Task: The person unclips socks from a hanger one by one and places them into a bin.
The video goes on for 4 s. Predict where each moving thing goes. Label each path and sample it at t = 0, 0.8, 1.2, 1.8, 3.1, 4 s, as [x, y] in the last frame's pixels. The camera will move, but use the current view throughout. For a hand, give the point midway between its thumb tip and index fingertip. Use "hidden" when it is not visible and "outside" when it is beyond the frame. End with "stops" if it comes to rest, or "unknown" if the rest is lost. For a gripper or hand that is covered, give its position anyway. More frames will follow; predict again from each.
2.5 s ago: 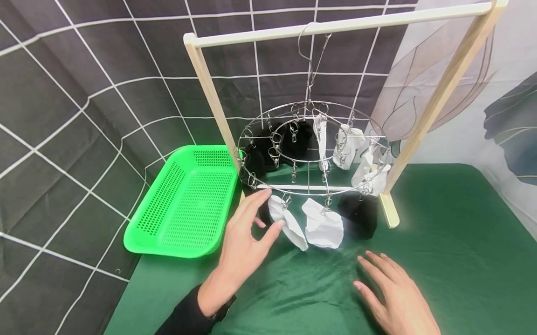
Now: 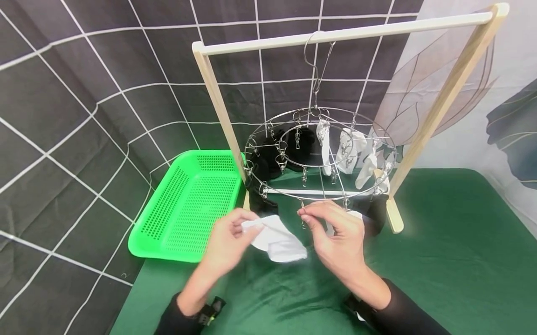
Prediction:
white sock: [278, 239] [195, 225] [192, 229] stops
white sock: [355, 217] [355, 217] [355, 217] [355, 217] [355, 217] [311, 234]
left hand: [262, 226] [174, 216] [178, 196] [312, 196] [287, 195] [306, 223]
right hand: [304, 214] [303, 216] [304, 216] [302, 217] [344, 198] [340, 199]

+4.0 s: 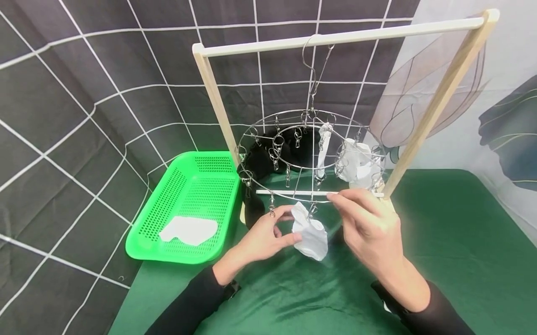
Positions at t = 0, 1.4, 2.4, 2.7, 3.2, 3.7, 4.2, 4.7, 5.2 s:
white sock: [310, 234] [313, 248] [249, 233] [202, 212] [190, 228] [201, 234] stops
left hand: [305, 224] [315, 229] [237, 214] [185, 198] [159, 214] [193, 185] [304, 195] [308, 199] [296, 198]
right hand: [338, 199] [314, 218] [317, 218] [318, 217] [321, 218] [316, 218] [312, 220] [309, 220] [338, 217]

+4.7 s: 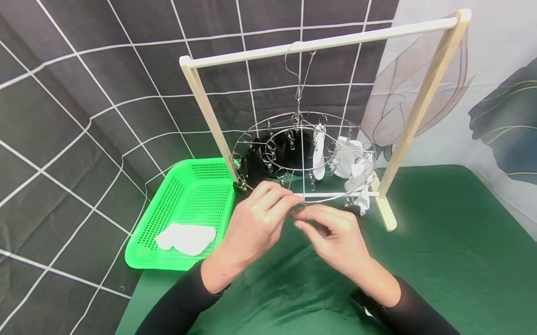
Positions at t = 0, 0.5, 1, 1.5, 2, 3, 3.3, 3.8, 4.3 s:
black sock: hidden [323, 235] [323, 235] [323, 235] [323, 235] [327, 247] stops
left hand: [296, 201] [285, 200] [275, 198] [277, 210] [306, 229] [319, 227] stops
right hand: [298, 222] [323, 217] [343, 198] [340, 199] [334, 201] [332, 203] [330, 212] [317, 216] [319, 220]

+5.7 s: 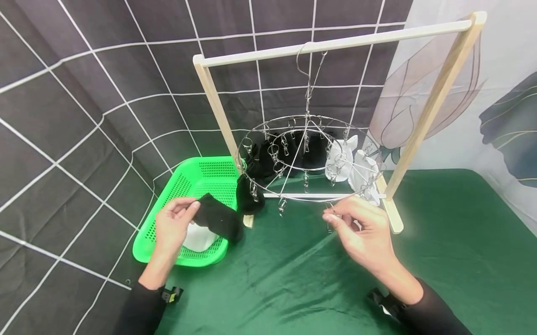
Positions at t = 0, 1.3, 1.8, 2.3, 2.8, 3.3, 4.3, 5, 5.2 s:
black sock: [218, 218] [200, 235] stops
white sock: hidden hidden hidden [344, 233] [344, 233] [344, 233] [344, 233] [338, 247] [337, 242]
left hand: [199, 203] [302, 205] [322, 201] [309, 201] [292, 199] [288, 198] [320, 218] [330, 229] [330, 228]
right hand: [330, 217] [326, 220] [325, 222] [341, 216] [367, 193] [357, 200] [353, 201] [356, 200] [360, 208]

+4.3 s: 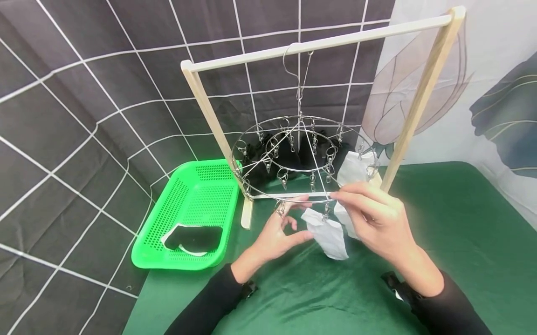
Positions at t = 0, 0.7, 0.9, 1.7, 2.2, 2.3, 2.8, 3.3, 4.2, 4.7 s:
white sock: [327, 234] [324, 244] [323, 239] [322, 245] [292, 267] [271, 259] [199, 219] [192, 228] stops
left hand: [314, 217] [323, 227] [323, 226] [324, 229] [290, 247] [265, 237] [178, 203] [171, 213] [254, 195] [310, 202]
right hand: [343, 198] [345, 197] [350, 205] [326, 216] [326, 216] [327, 215] [326, 215] [324, 215] [320, 219] [317, 220]

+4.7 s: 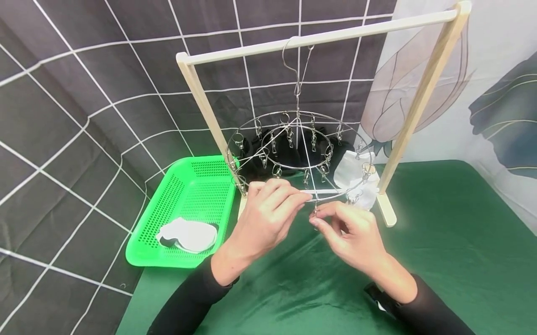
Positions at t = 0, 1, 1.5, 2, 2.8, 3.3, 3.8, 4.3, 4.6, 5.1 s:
white sock: [344, 227] [344, 227] [344, 227] [344, 227] [311, 243] [311, 247] [316, 251] [309, 254] [280, 254] [207, 219]
left hand: [309, 201] [282, 198] [270, 196] [282, 246] [310, 229] [309, 231] [313, 235] [309, 241] [275, 240] [188, 204]
right hand: [316, 220] [350, 195] [341, 199] [338, 201] [330, 204] [328, 212] [309, 223] stops

